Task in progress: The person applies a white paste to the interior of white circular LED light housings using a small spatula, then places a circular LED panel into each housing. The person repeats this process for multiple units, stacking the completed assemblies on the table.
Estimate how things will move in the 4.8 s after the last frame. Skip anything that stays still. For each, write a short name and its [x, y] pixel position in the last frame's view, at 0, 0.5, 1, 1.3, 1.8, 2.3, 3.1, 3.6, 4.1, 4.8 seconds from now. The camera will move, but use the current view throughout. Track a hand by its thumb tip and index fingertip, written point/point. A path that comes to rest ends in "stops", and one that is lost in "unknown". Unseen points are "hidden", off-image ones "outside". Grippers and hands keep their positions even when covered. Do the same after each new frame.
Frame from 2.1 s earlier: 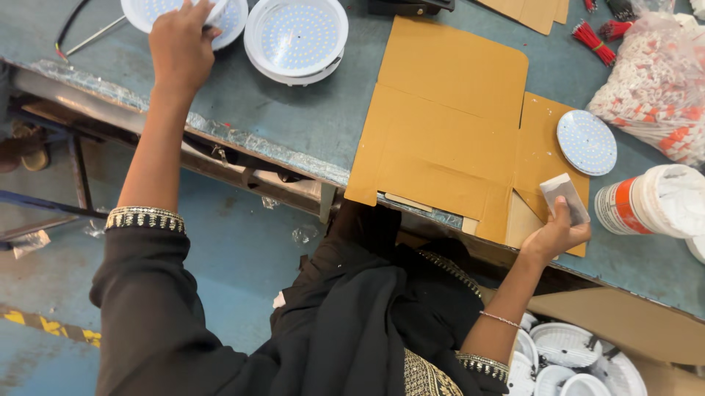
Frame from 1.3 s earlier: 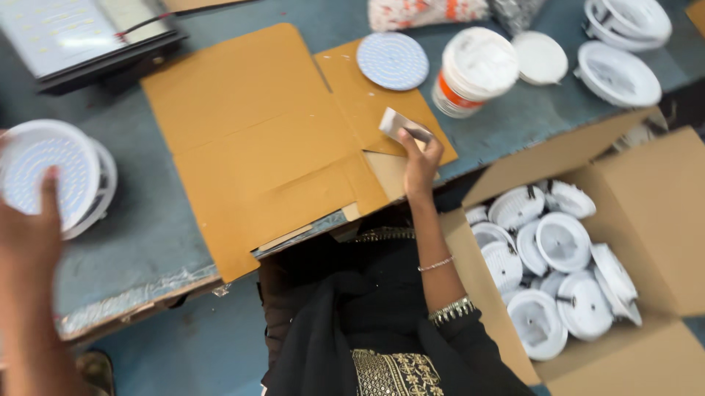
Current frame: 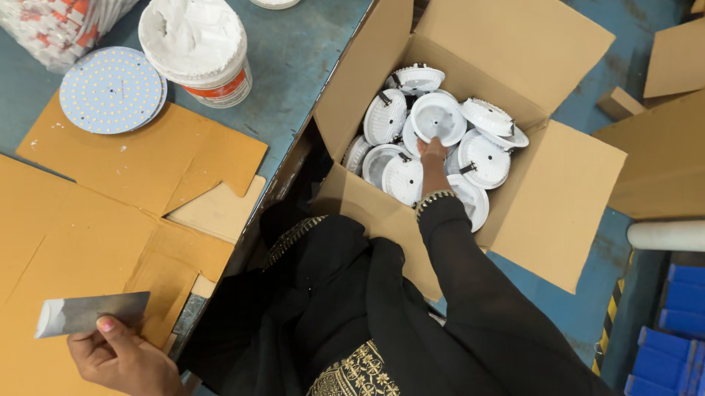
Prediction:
flat metal scraper: [93, 314] [85, 317] [67, 317] [136, 269] [152, 210] [158, 216] outside [228, 12] [215, 7] outside
white round light housing: [437, 119] [396, 153] [155, 243] [107, 278] [151, 234] [153, 234] [142, 248] [117, 241] [117, 245] [104, 238]
left hand: [104, 322]/[109, 316] [96, 326]/[103, 317] [76, 326]/[89, 320] [135, 286]/[162, 285] [86, 202]/[85, 220] [65, 185]/[87, 222] [89, 227]/[83, 204] [49, 225]/[55, 202] [46, 224]/[60, 202] [26, 227]/[42, 207]
right hand: [435, 127]/[437, 128] [424, 178]/[422, 169] [212, 224]/[211, 217] [183, 242]/[177, 217] [155, 214]/[149, 210] [161, 223]/[155, 217] outside [234, 25]/[220, 23] [212, 29]/outside outside

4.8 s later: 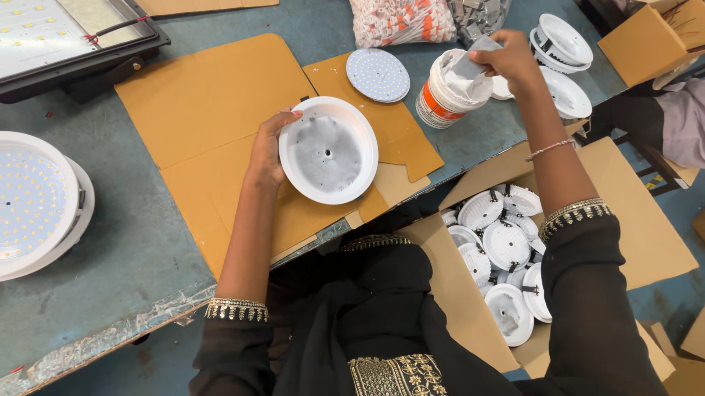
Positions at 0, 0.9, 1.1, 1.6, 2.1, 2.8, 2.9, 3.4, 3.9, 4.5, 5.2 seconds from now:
flat metal scraper: [476, 58] [353, 116] [324, 136] [342, 176] [361, 158] [328, 132] [329, 128] [377, 132] [364, 118] [329, 149] [357, 146]
white round light housing: [328, 151] [323, 144] [327, 144] [335, 146] [340, 146] [333, 147] [335, 146] [340, 145] [344, 147] [341, 142] [339, 142]
left hand: [295, 114]/[301, 110] [292, 113]/[294, 101] [298, 114]/[297, 100] [317, 123]/[314, 100] [320, 122]/[320, 97] [311, 121]/[320, 100] [310, 121]/[320, 100] [323, 127]/[322, 101] [332, 134]/[332, 107] [314, 121]/[321, 100] [313, 121]/[316, 100]
right hand: [468, 54]/[476, 49] [364, 132]/[361, 107] [343, 157]/[331, 129] [357, 189]/[342, 168] [360, 159]/[356, 155] [322, 132]/[329, 117] [327, 133]/[335, 117] [372, 130]/[372, 130] [355, 118]/[355, 117] [337, 164]/[319, 147] [375, 158]/[363, 146]

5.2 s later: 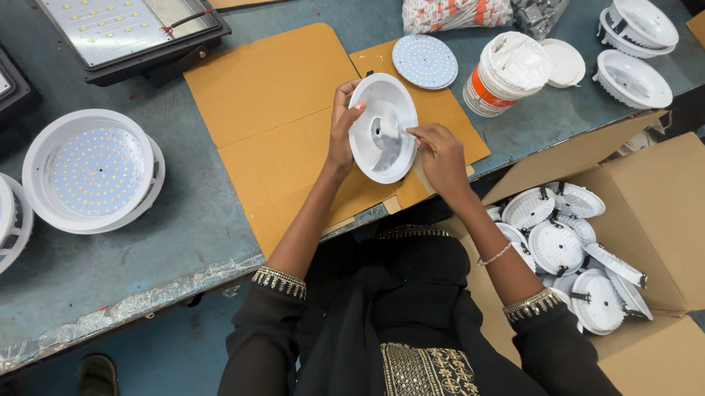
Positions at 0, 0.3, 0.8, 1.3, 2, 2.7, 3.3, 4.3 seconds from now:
flat metal scraper: [401, 132] [395, 148] [409, 125] [404, 159] [422, 132] [422, 116] [397, 147] [411, 141]
white round light housing: [383, 128] [386, 131] [389, 131] [390, 130] [394, 132] stops
left hand: [360, 106]/[363, 86] [369, 118]/[369, 87] [373, 123]/[374, 90] [372, 122]/[372, 90] [377, 116]/[378, 90] [378, 116]/[381, 92] [372, 113]/[378, 90] [377, 117]/[381, 93]
right hand: [417, 145]/[406, 132] [404, 159]/[399, 147] [405, 140]/[404, 125] [405, 160]/[404, 149] [413, 135]/[420, 142] [413, 116]/[421, 124] [407, 153]/[393, 137] [409, 147]/[411, 133]

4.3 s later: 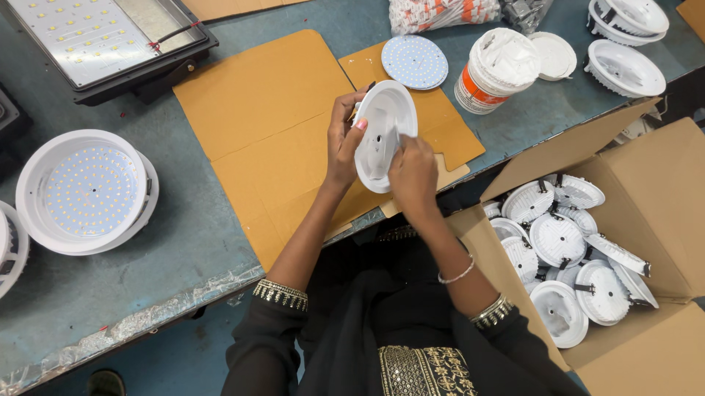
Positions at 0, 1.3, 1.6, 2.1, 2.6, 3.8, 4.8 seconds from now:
flat metal scraper: [400, 144] [386, 175] [403, 124] [407, 150] [393, 154] [366, 147] [386, 133]
left hand: [363, 123]/[366, 98] [366, 127]/[369, 100] [364, 125]/[365, 98] [358, 123]/[361, 97] [355, 120]/[358, 98] [345, 110]/[351, 97] [324, 102]/[335, 95]
right hand: [398, 150]/[400, 136] [383, 178]/[386, 163] [400, 132]/[394, 114] [407, 156]/[400, 141] [395, 158]/[394, 141] [382, 158]/[362, 142] [382, 140]/[373, 128]

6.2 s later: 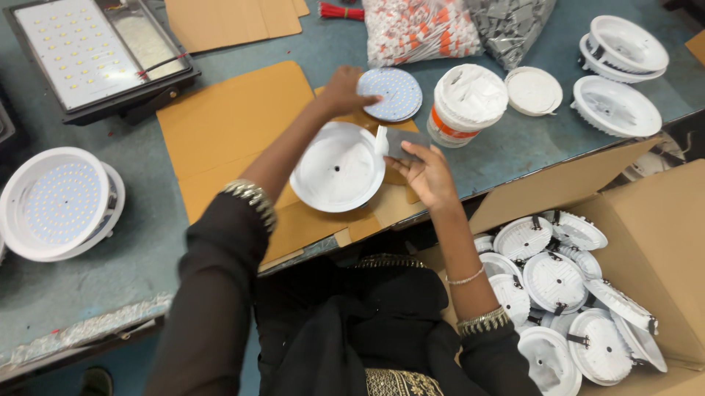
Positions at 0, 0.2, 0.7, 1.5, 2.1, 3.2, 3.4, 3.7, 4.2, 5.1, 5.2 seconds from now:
flat metal scraper: [403, 144] [441, 121] [466, 84] [483, 70] [340, 139] [328, 197] [337, 220] [369, 187] [370, 199] [381, 205] [377, 202]
round LED panel: [389, 93] [391, 93] [374, 82] [277, 209] [309, 176] [322, 206] [324, 208] [325, 215] [329, 221] [325, 216] [325, 217]
left hand: [385, 98]/[365, 66] [419, 114]/[388, 57] [402, 94]/[371, 45] [224, 195]/[300, 162] [271, 165]/[321, 136] [299, 195]/[340, 187] [301, 195]/[343, 191] [306, 212]/[343, 186] [327, 227]/[341, 174] [294, 191]/[351, 183] [293, 192]/[351, 184]
right hand: [408, 145]/[405, 137] [458, 124]/[467, 108] [470, 95]/[477, 66] [476, 75]/[495, 53] [345, 148]/[340, 131] [334, 207]/[319, 188] [343, 223]/[330, 207] [360, 189]/[364, 184] [357, 201]/[361, 198] [381, 206]/[370, 193] [381, 205]/[368, 193]

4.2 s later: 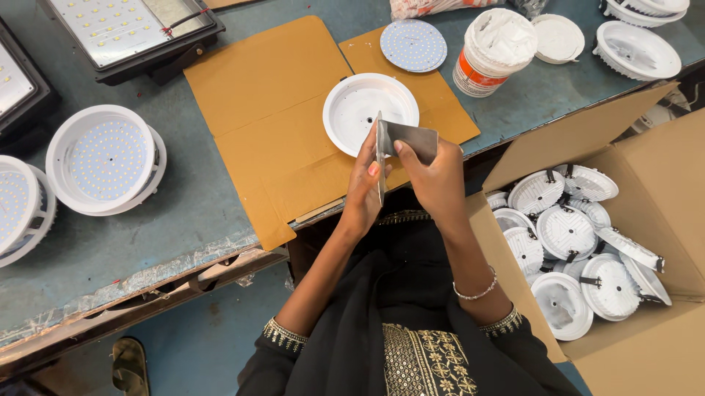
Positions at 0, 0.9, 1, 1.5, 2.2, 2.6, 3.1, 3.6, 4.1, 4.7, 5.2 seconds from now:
flat metal scraper: [410, 142] [418, 149] [414, 147] [404, 177] [404, 174] [411, 173] [383, 165] [395, 142] [377, 189] [392, 151] [361, 176]
round LED panel: [380, 157] [377, 152] [377, 152] [367, 147] [366, 148] [368, 143] [351, 154] [353, 157] [342, 156] [359, 160] [358, 155]
left hand: [374, 166]/[376, 123] [337, 137]/[388, 129] [336, 137]/[388, 130] [329, 135]/[374, 121] [367, 179]/[351, 106] [384, 192]/[350, 104] [348, 182]/[335, 118] [338, 186]/[356, 133] [332, 187]/[334, 126] [342, 183]/[360, 138] [321, 161]/[360, 130]
right hand: [398, 144]/[399, 142] [418, 150]/[408, 137] [417, 149]/[405, 137] [411, 179]/[399, 164] [393, 176]/[397, 171] [402, 180]/[408, 176] [377, 171]/[379, 158] [387, 149]/[388, 138] [382, 188]/[375, 172] [384, 159]/[379, 141] [368, 195]/[357, 162]

